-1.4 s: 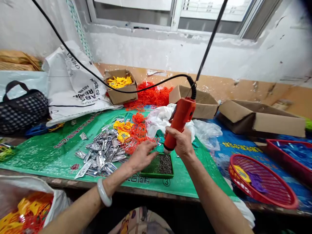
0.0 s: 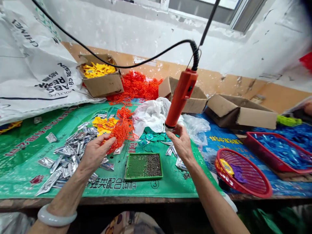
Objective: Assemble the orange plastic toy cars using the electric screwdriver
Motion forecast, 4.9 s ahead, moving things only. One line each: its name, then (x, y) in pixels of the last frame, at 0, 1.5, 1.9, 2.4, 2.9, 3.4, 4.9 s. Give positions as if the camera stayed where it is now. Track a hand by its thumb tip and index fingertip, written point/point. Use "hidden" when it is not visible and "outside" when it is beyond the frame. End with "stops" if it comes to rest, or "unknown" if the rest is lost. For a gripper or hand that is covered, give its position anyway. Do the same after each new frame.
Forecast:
red electric screwdriver: (181, 99) (166, 104) stops
orange plastic toy car frame: (118, 136) (89, 151) (92, 182) (111, 169) (106, 178) (94, 175) (101, 175)
teal plastic toy car part: hidden (136, 161) (115, 174) (120, 163) (120, 168) (116, 167) (118, 172)
left hand: (117, 139)/(117, 139) (101, 139)/(105, 140) (103, 161)/(108, 162) (121, 181)/(108, 152) (116, 188)/(118, 160) (103, 176)/(105, 153) (105, 163)/(119, 160)
right hand: (167, 131)/(171, 125) (136, 159)/(134, 152) (119, 169)/(109, 166) (115, 174)/(116, 153) (123, 177)/(118, 157) (120, 175)/(113, 158) (124, 177)/(116, 162)

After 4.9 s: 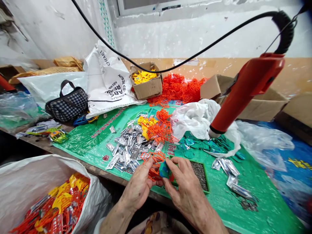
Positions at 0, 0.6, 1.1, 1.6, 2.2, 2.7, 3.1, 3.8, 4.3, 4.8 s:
orange plastic toy car frame: (157, 168) (159, 170) (160, 171) (158, 172) (157, 172) (158, 173) (160, 175) (164, 178) (163, 178) (162, 180)
teal plastic toy car part: (164, 170) (165, 170) (168, 171) (164, 172) (163, 174) (163, 175) (165, 177) (168, 180) (167, 180) (166, 181)
left hand: (155, 157)/(165, 158) (157, 159)/(167, 160) (158, 160)/(167, 162) (157, 162)/(165, 161) (163, 172)/(165, 163) (165, 175)/(166, 165) (167, 177)/(168, 167) (161, 171)/(165, 168) (161, 172)/(166, 169) (160, 174)/(165, 172)
right hand: (169, 176)/(163, 160) (167, 177)/(164, 161) (169, 176)/(167, 161) (166, 177)/(163, 162) (165, 179)/(162, 165) (165, 182)/(164, 164) (166, 184)/(166, 166) (167, 185)/(168, 171) (167, 186)/(168, 170) (165, 188)/(166, 173)

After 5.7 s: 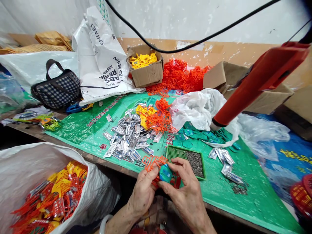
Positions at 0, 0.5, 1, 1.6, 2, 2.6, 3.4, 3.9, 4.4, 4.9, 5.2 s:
orange plastic toy car frame: (161, 171) (162, 172) (163, 173) (162, 173) (165, 174) (166, 173) (165, 174) (165, 175) (165, 175) (165, 178) (164, 178)
teal plastic toy car part: (166, 173) (166, 175) (167, 174) (175, 177) (170, 176) (171, 175) (168, 176) (169, 178) (168, 177) (165, 176) (165, 178)
left hand: (159, 167)/(164, 164) (163, 169)/(166, 166) (161, 165)/(166, 166) (162, 165)/(169, 167) (163, 167)/(168, 167) (163, 167)/(169, 167) (162, 169)/(168, 170) (161, 169)/(168, 170) (168, 175)/(170, 169) (169, 176)/(168, 170) (169, 179)/(167, 177)
right hand: (164, 179)/(166, 166) (164, 180)/(166, 167) (166, 180)/(168, 167) (174, 183)/(176, 170) (168, 181)/(170, 168) (169, 181)/(172, 168) (166, 182)/(170, 169) (166, 183)/(169, 172) (167, 182)/(169, 169) (191, 180)/(200, 161) (248, 141)/(310, 111)

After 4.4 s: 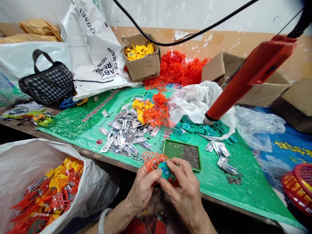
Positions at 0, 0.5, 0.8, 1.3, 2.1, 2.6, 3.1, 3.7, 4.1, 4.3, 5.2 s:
red electric screwdriver: (248, 78) (248, 78) (248, 78) (239, 77) (215, 112) (212, 113) (212, 113) (211, 114) (242, 121) (225, 145) (211, 148)
orange plastic toy car frame: (161, 168) (161, 171) (160, 171) (151, 169) (159, 174) stops
teal plastic toy car part: (164, 170) (161, 169) (161, 171) (153, 169) (161, 173) stops
left hand: (163, 168)/(166, 162) (165, 169)/(164, 164) (165, 172)/(163, 170) (158, 170)/(159, 167) (165, 172)/(164, 173) (165, 170)/(162, 173) (167, 170)/(165, 171) (168, 171)/(166, 172) (169, 172)/(166, 171) (169, 172)/(169, 172) (171, 175)/(170, 173)
right hand: (163, 175)/(165, 162) (187, 172)/(195, 153) (244, 132)/(309, 99) (212, 99)/(216, 85) (190, 122)/(195, 123) (188, 123)/(192, 124) (187, 124)/(191, 125) (187, 124)/(191, 125) (205, 133)/(217, 117) (204, 152)/(220, 133) (183, 160)/(198, 130)

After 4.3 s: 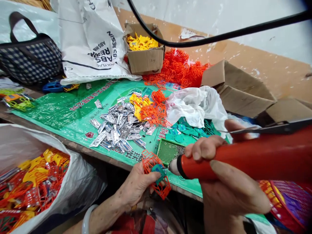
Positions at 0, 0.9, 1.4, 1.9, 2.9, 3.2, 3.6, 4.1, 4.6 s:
red electric screwdriver: (253, 159) (241, 162) hidden (228, 123) (218, 125) (256, 136) (259, 160) (263, 158) (261, 155)
orange plastic toy car frame: (156, 174) (155, 174) (156, 175) (156, 172) (152, 170) stops
teal plastic toy car part: (158, 172) (158, 174) (158, 174) (158, 173) (153, 168) stops
left hand: (164, 173)/(163, 172) (166, 176)/(165, 174) (166, 177)/(163, 176) (164, 174)/(161, 173) (156, 168)/(155, 162) (158, 169)/(156, 161) (159, 169)/(158, 165) stops
right hand: (213, 160)/(232, 142) (189, 165)/(208, 136) (196, 166)/(220, 134) (191, 128)/(198, 131) (188, 128)/(193, 129) (209, 139)/(222, 123) (212, 160)/(233, 137) (210, 161)/(227, 147) (205, 158)/(224, 129)

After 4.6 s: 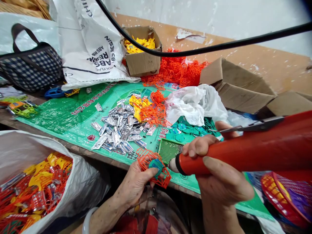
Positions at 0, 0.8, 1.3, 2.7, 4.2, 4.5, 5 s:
red electric screwdriver: (251, 150) (258, 156) (222, 120) (242, 121) (248, 170) (252, 170) (214, 121)
orange plastic toy car frame: (154, 168) (154, 168) (155, 170) (154, 169) (154, 170) (154, 170) (163, 169)
teal plastic toy car part: (156, 167) (157, 167) (157, 168) (155, 165) (156, 167) (157, 167) (167, 174)
left hand: (161, 168)/(160, 165) (162, 166)/(159, 163) (160, 166)/(159, 163) (158, 164)/(156, 163) (159, 162)/(158, 163) (160, 162)/(160, 162) (168, 176)/(167, 170)
right hand: (202, 156)/(219, 127) (198, 156)/(222, 129) (189, 126)/(194, 129) (199, 129)/(210, 119) (190, 174)/(216, 145) (196, 179)/(220, 146) (194, 131)/(197, 126)

